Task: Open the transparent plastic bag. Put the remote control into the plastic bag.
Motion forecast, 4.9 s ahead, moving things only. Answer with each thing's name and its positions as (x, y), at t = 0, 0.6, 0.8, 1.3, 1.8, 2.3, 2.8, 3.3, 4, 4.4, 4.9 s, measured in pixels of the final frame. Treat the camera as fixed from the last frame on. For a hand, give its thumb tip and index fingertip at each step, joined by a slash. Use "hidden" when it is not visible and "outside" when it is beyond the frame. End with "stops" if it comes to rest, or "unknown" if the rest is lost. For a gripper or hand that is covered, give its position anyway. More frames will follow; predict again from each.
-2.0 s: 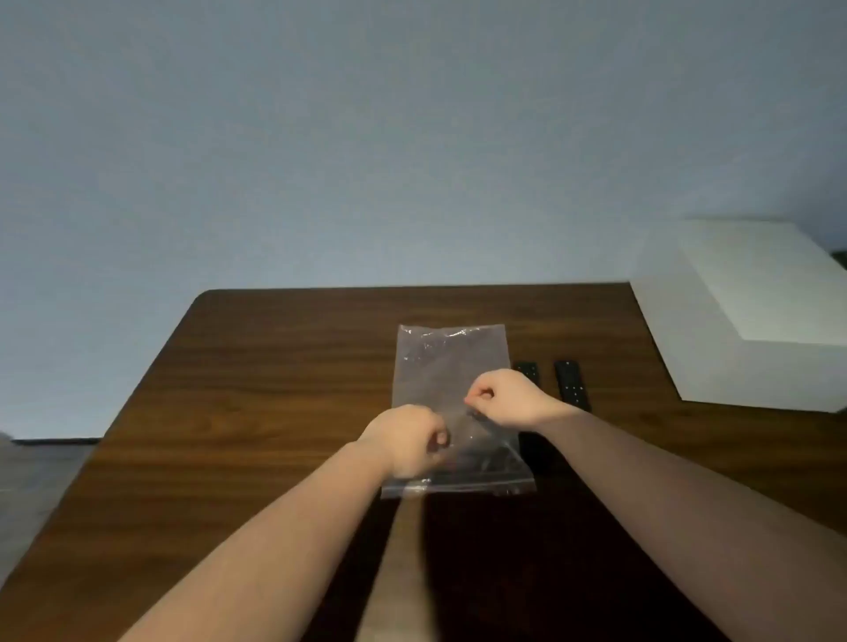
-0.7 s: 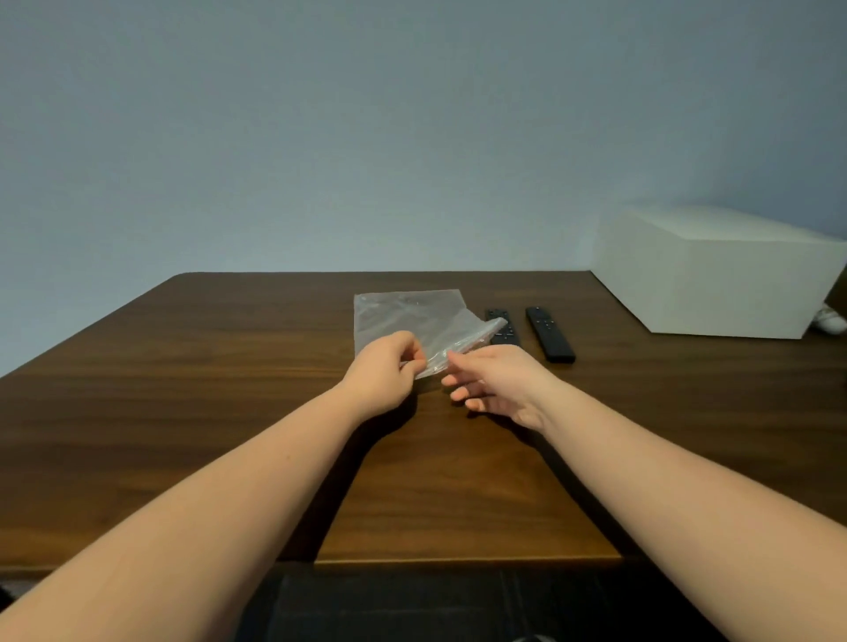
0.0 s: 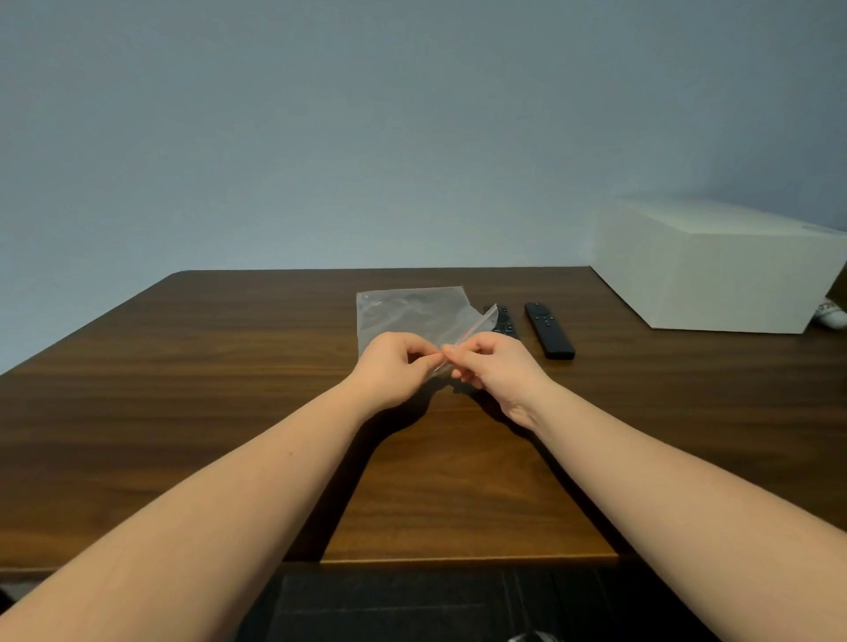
transparent plastic zip bag: (421, 324) (431, 324) (426, 330) (437, 331) (419, 336) (419, 336) (430, 330) (422, 325) (427, 330) stops
black remote control: (506, 326) (506, 326) (506, 326) (506, 326) (502, 325) (491, 320) (440, 344) (419, 347) (378, 306) stops
black remote control: (548, 331) (548, 331) (548, 331) (548, 331) (548, 331) (548, 331) (548, 331) (548, 331) (548, 331) (547, 329) (515, 303)
left hand: (441, 350)/(444, 358) (407, 322)/(405, 335) (383, 295)/(384, 285) (407, 312)/(416, 303) (418, 315)/(419, 312) (405, 313)/(399, 312) (425, 308)/(421, 310) (419, 315)/(417, 315) (425, 316)/(420, 319) (429, 318)/(427, 319) (419, 312)/(418, 314)
right hand: (445, 347)/(442, 358) (477, 357)/(472, 369) (496, 363)/(493, 373) (511, 310)/(519, 337) (523, 344)/(518, 320) (561, 316)/(542, 310) (446, 357)/(466, 336) (417, 359)/(434, 364) (523, 309)/(515, 313) (546, 345)/(563, 337) (559, 320)/(554, 296)

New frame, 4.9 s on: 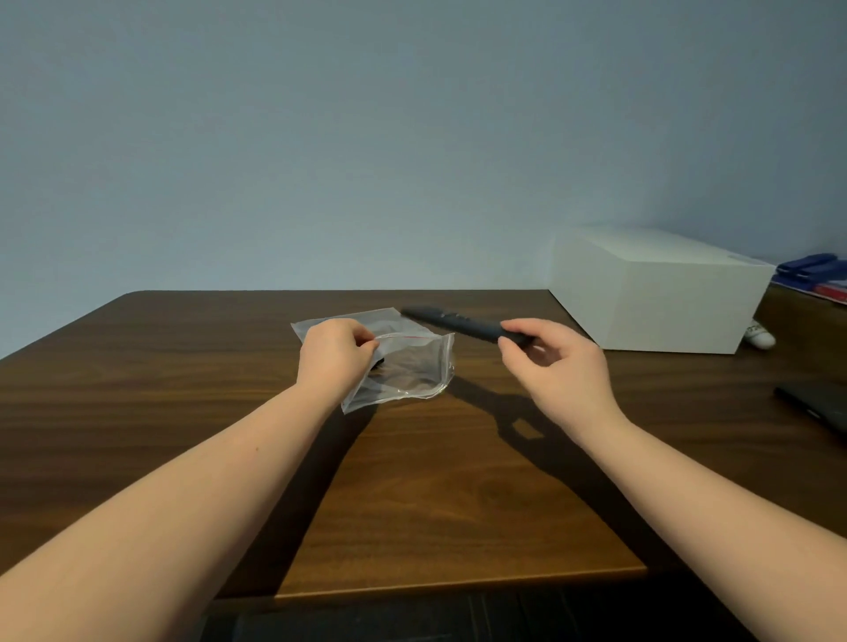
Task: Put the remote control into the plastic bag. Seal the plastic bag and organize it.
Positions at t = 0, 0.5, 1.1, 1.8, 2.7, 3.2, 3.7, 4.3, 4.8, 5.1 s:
transparent plastic zip bag: (384, 353) (382, 350) (372, 343) (375, 346) (362, 339) (356, 338) (357, 339) (363, 343) (356, 349) (358, 354)
black remote control: (336, 328) (336, 328) (336, 328) (337, 337) (327, 339) (321, 339) (323, 340) (328, 342) (329, 346) (333, 349)
black remote control: (467, 326) (400, 350) (368, 335) (350, 337) (313, 332) (294, 331) (303, 332) (319, 334) (321, 340) (326, 343)
left hand: (374, 334)/(374, 337) (374, 333)/(374, 335) (373, 336)/(373, 332) (352, 396)/(357, 389) (340, 391)/(345, 383) (333, 394)/(341, 386) (328, 399)/(339, 394) (330, 404)/(341, 400) (315, 403)/(329, 398) (300, 412)/(316, 407)
right hand: (504, 343)/(499, 320) (419, 371)/(437, 366) (409, 374)/(402, 367) (462, 363)/(442, 348) (360, 364)/(358, 359) (343, 373)/(338, 367) (345, 376)/(342, 374) (368, 382)/(362, 385) (397, 385)/(389, 374) (426, 388)/(419, 381)

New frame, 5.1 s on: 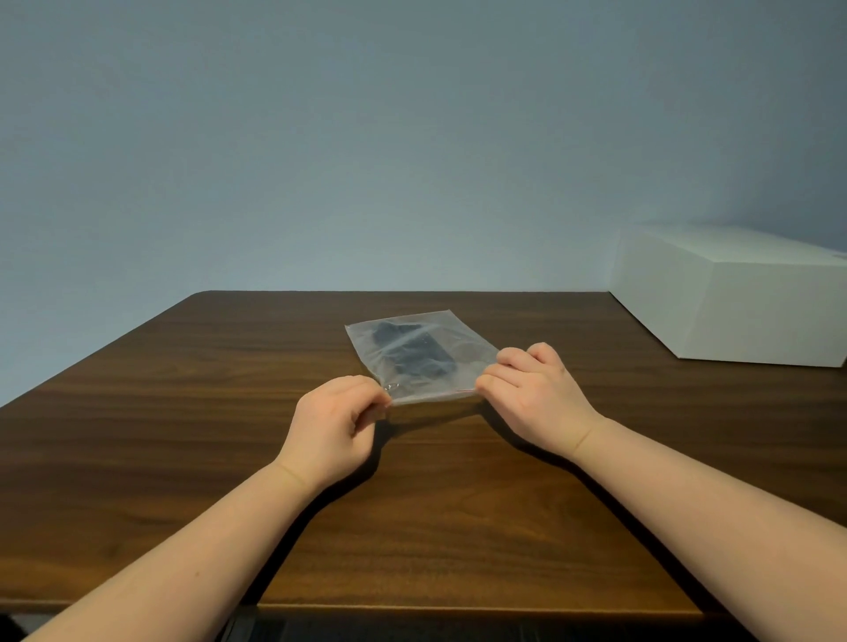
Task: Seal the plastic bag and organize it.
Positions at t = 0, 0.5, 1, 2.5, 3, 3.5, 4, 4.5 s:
transparent plastic zip bag: (423, 357) (422, 349) (428, 354) (433, 374) (430, 375) (517, 350) (589, 322) (572, 322)
black remote control: (398, 352) (401, 346) (407, 347) (404, 350) (408, 348) (504, 323) (568, 298) (560, 298)
black remote control: (426, 351) (426, 346) (431, 348) (433, 354) (434, 353) (523, 330) (592, 310) (579, 319)
left hand: (368, 416)/(384, 411) (440, 410)/(438, 404) (413, 413)/(420, 418) (453, 393)/(430, 405) (455, 411)/(407, 368) (544, 375)/(500, 335) (629, 340)/(580, 305) (586, 333)/(557, 299)
right hand: (492, 395)/(485, 388) (466, 391)/(460, 387) (478, 407)/(480, 402) (526, 401)/(513, 398) (466, 402)/(470, 369) (551, 369)/(556, 346) (634, 338)/(637, 334) (606, 337)/(612, 335)

